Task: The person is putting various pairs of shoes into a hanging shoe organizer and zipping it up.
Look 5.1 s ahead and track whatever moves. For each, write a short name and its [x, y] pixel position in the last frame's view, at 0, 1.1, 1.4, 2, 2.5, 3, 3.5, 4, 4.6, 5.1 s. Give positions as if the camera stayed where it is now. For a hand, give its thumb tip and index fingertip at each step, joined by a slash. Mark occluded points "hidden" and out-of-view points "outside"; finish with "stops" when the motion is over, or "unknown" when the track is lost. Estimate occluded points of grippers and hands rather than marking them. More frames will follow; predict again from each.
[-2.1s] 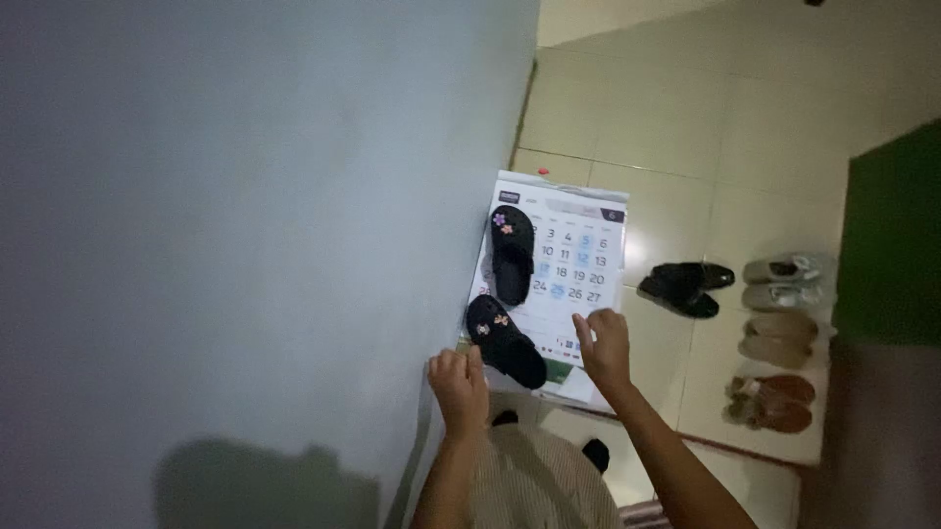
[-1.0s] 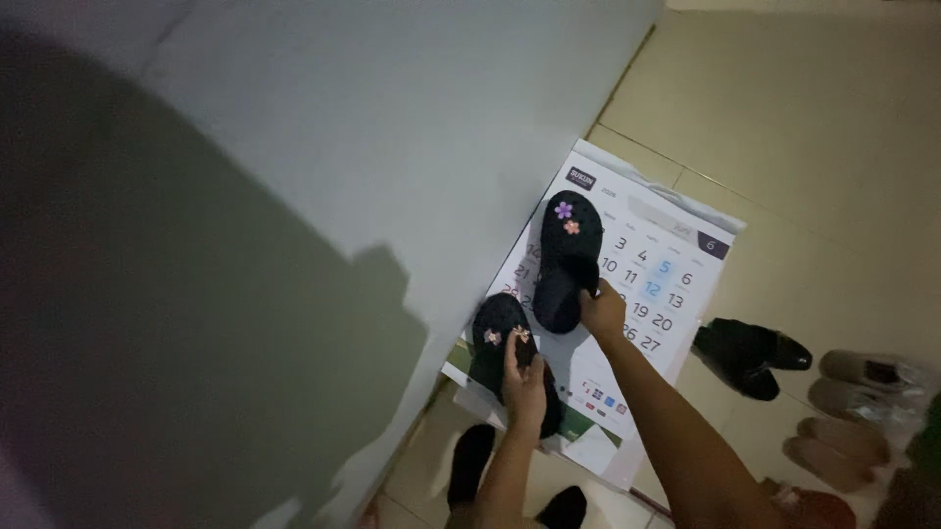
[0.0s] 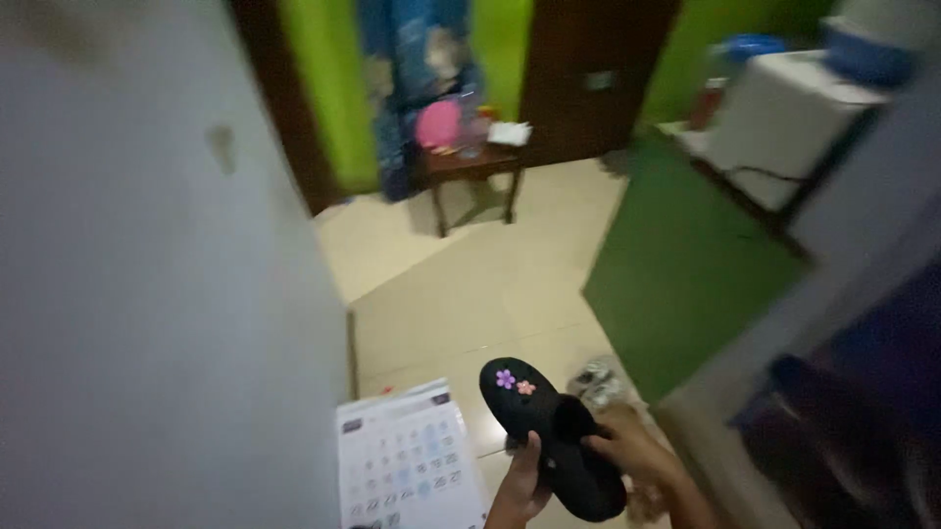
black clog with flower charms: [553, 435] outside outside hidden hidden hidden outside [937, 479] [910, 490] outside
blue Doraemon hanging shoe organizer: [860, 411] [860, 411] [860, 411] outside outside outside [803, 375] [745, 481] [752, 495] [784, 505]
left hand: [530, 432]/[557, 419] outside outside outside outside outside outside [848, 442]/[780, 405] [808, 423]/[802, 420] [901, 459]/[893, 456]
right hand: [585, 442]/[577, 434] outside outside unknown

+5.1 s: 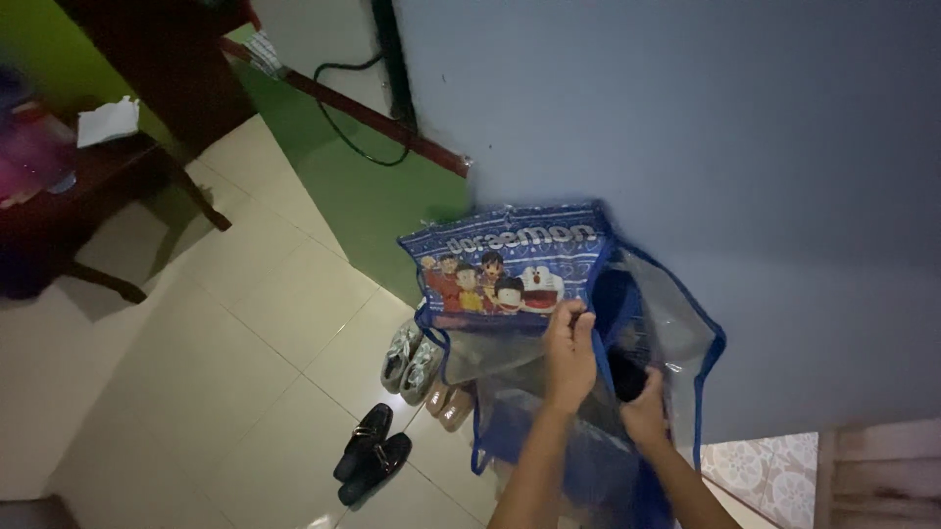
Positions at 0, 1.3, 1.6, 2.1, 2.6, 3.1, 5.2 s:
blue Doraemon hanging shoe organizer: [551, 382] [632, 390] [729, 399] [820, 327] outside outside outside
left hand: [587, 314]/[585, 311] [745, 446]/[738, 431] [619, 313]/[618, 308] [647, 26]/outside outside unknown
right hand: [616, 389]/[638, 367] [702, 273]/[702, 264] [828, 277]/[827, 260] outside outside unknown

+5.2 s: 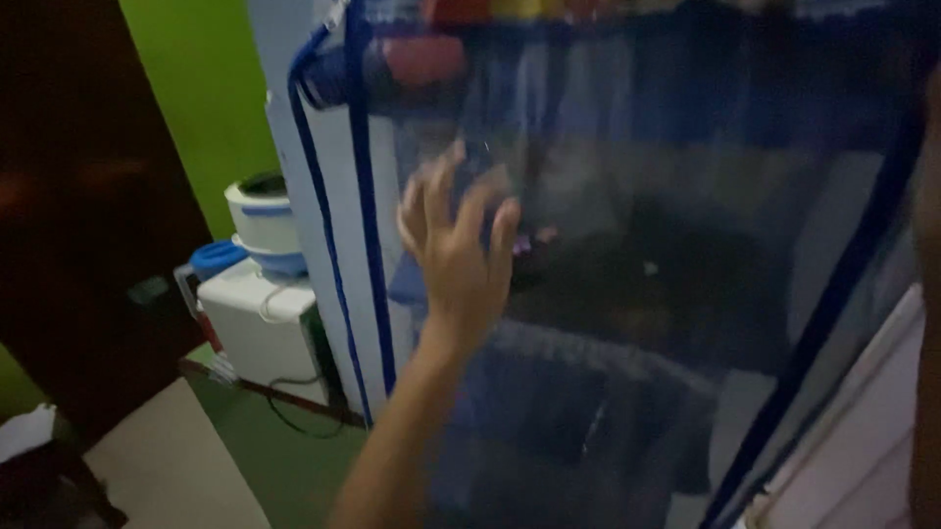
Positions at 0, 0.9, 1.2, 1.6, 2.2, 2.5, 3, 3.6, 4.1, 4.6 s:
black clog with flower charms: [640, 267] [637, 223] [622, 220] [616, 211] [616, 211] [615, 212] [659, 224] [673, 248] [684, 249] hidden
blue Doraemon hanging shoe organizer: [617, 279] [578, 301] stops
brown heeled sandal: hidden [566, 277] [566, 277] [563, 273] [641, 285] [652, 301] [652, 301] [652, 301] hidden hidden
left hand: [512, 208]/[497, 185] [576, 354]/[569, 314] [588, 347]/[577, 306] [587, 343]/[577, 303] [594, 344]/[573, 305] [621, 346]/[608, 305] [613, 346]/[604, 302] [613, 350]/[603, 300] [605, 366]/[590, 319] outside
right hand: [909, 214]/[907, 212] [711, 243]/[724, 213] [678, 257]/[710, 200] [653, 271]/[673, 267] [772, 271]/[769, 261] [710, 237]/[724, 197] [814, 220]/[829, 230] [790, 266]/[776, 248] [819, 263]/[786, 234] [633, 465]/[631, 451]

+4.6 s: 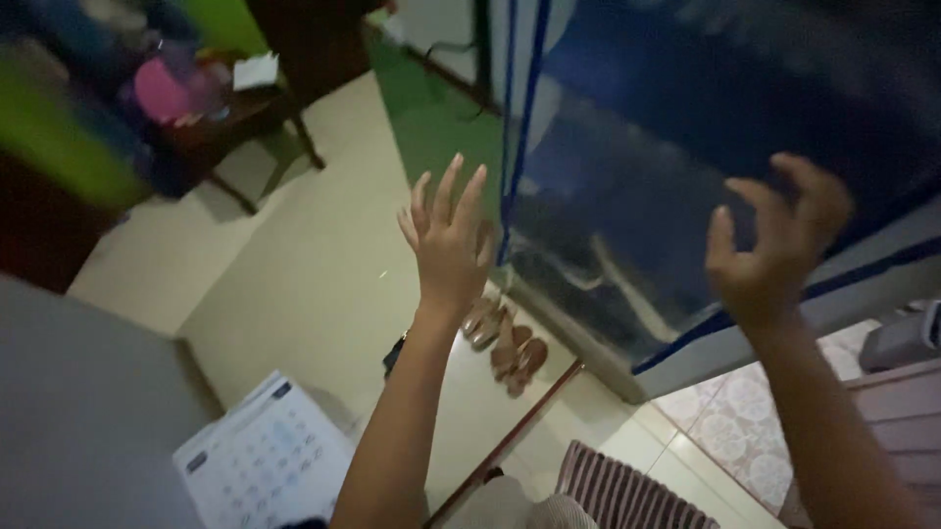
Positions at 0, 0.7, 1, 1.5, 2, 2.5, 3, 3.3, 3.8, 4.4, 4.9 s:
brown heeled sandal: hidden [497, 328] [497, 328] [502, 312] [465, 273] [451, 114] outside outside outside outside outside
left hand: [490, 221]/[482, 174] [427, 335]/[417, 308] [440, 332]/[431, 311] [447, 342]/[439, 328] [438, 292]/[413, 283] [392, 116]/[399, 100] outside outside outside outside outside
right hand: [733, 219]/[742, 202] [504, 315]/[506, 303] [501, 334]/[503, 330] [494, 340]/[497, 336] [478, 292]/[484, 288] [531, 158]/[506, 148] outside outside outside outside outside

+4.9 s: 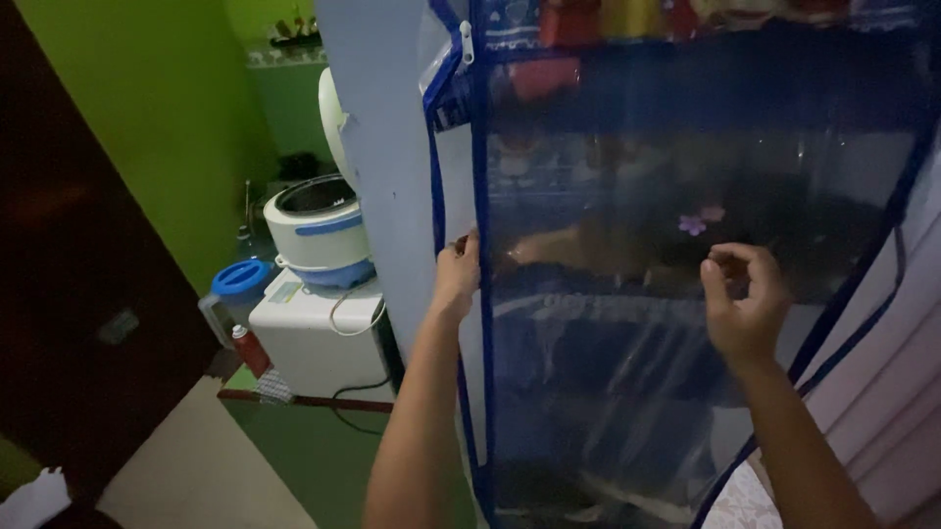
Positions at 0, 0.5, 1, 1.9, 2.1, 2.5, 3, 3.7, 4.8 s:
black clog with pale charms: hidden hidden hidden outside outside outside outside outside [497, 351]
brown heeled sandal: [566, 247] [572, 242] [560, 204] stops
left hand: [472, 230]/[484, 248] [470, 234]/[473, 237] [460, 409]/[424, 382] outside outside outside outside outside [503, 400]/[401, 403]
right hand: [707, 262]/[716, 253] [672, 277]/[679, 263] [554, 352]/[556, 318] outside outside outside outside outside [647, 335]/[626, 310]

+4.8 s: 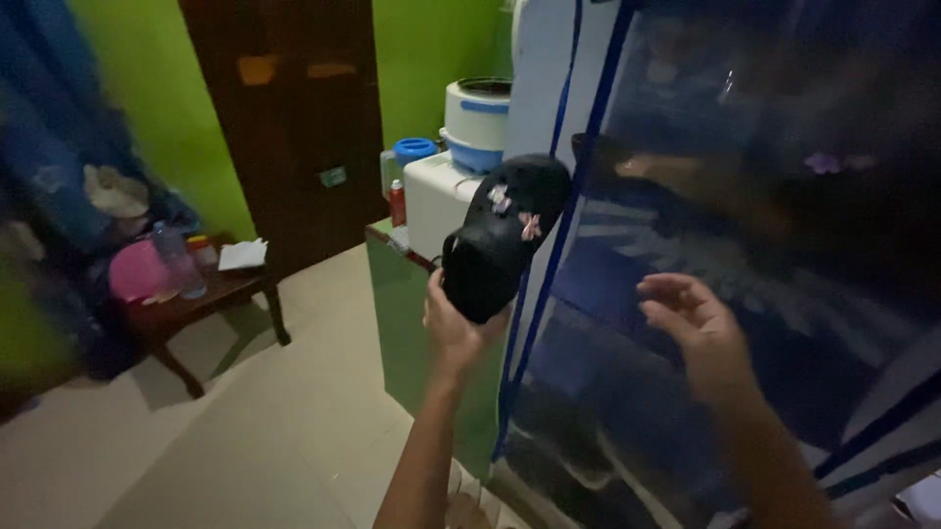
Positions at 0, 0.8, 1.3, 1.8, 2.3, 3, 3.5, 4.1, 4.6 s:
black clog with pale charms: [504, 235] [507, 108] [504, 108] [533, 104] [562, 121] [594, 120] [610, 142] [673, 126] [722, 150]
blue Doraemon hanging shoe organizer: [735, 264] [673, 183] [649, 199] [646, 199] [649, 203] [641, 191] [628, 180] [647, 178] [643, 179]
left hand: [510, 306]/[442, 269] [500, 189]/[470, 132] [490, 195]/[467, 126] [514, 180]/[506, 108] [544, 176]/[578, 103] [576, 128]/[629, 98] [597, 173]/[616, 107] [623, 156]/[626, 115] [629, 197]/[639, 183]
right hand: [648, 308]/[646, 285] [618, 136]/[606, 96] [637, 127]/[631, 116] [635, 116]/[621, 113] [637, 117]/[612, 112] [611, 104]/[596, 105] [593, 104]/[581, 100] [586, 113]/[584, 104] [581, 117]/[581, 104]

